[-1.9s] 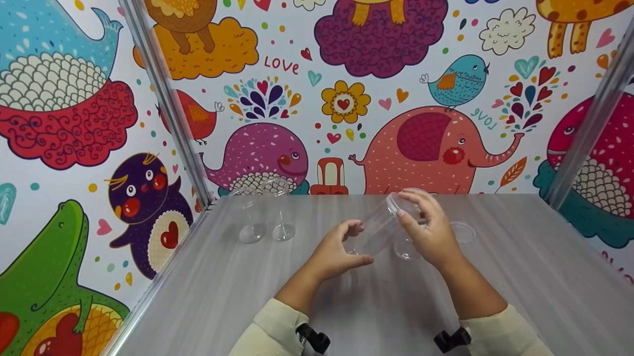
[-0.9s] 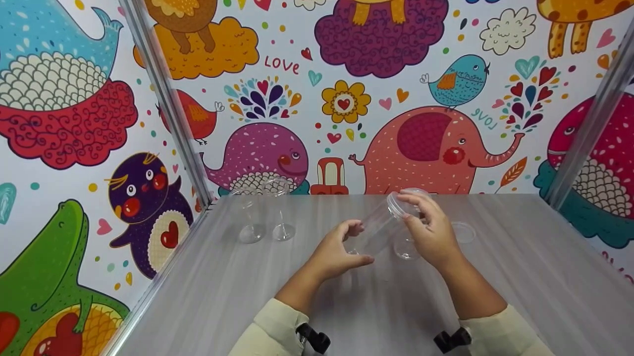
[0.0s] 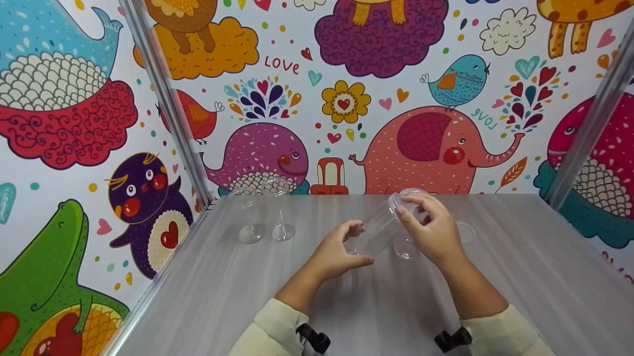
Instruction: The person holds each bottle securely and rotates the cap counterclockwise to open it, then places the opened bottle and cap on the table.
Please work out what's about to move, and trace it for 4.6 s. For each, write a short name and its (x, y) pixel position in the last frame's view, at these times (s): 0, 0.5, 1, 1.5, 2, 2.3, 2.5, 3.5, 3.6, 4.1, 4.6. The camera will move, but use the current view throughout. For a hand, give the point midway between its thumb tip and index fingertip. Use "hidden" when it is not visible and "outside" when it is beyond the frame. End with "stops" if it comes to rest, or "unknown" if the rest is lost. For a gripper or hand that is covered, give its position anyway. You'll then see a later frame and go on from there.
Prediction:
clear plastic bottle: (374, 227) (375, 227) (375, 228) (374, 228) (357, 217) (339, 213) (327, 211) (312, 214) stops
clear round screw cap: (402, 207) (401, 205) (403, 207) (409, 203) (448, 188) (465, 190) (467, 196) (485, 227) (488, 230) stops
left hand: (368, 245) (369, 244) (370, 246) (367, 245) (352, 237) (337, 232) (327, 230) (311, 230) (310, 230) (305, 229) (303, 230)
right hand: (399, 209) (401, 210) (399, 206) (404, 205) (448, 186) (468, 188) (469, 192) (485, 227) (491, 229) (497, 237) (493, 239)

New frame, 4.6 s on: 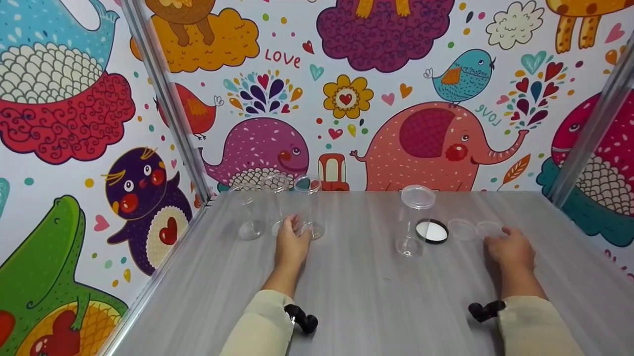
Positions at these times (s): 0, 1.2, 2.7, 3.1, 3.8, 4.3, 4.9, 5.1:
clear plastic bottle: (412, 224) (412, 224) (397, 223) (382, 227) (376, 225) (373, 227) (376, 232) (376, 232)
clear round screw cap: (418, 196) (418, 196) (408, 192) (396, 197) (391, 197) (386, 200) (394, 210) (395, 211)
left hand: (303, 226) (320, 227) (348, 233) (362, 237) (369, 237) (371, 237) (373, 244) (373, 246)
right hand: (496, 236) (466, 195) (413, 200) (399, 205) (394, 208) (390, 211) stops

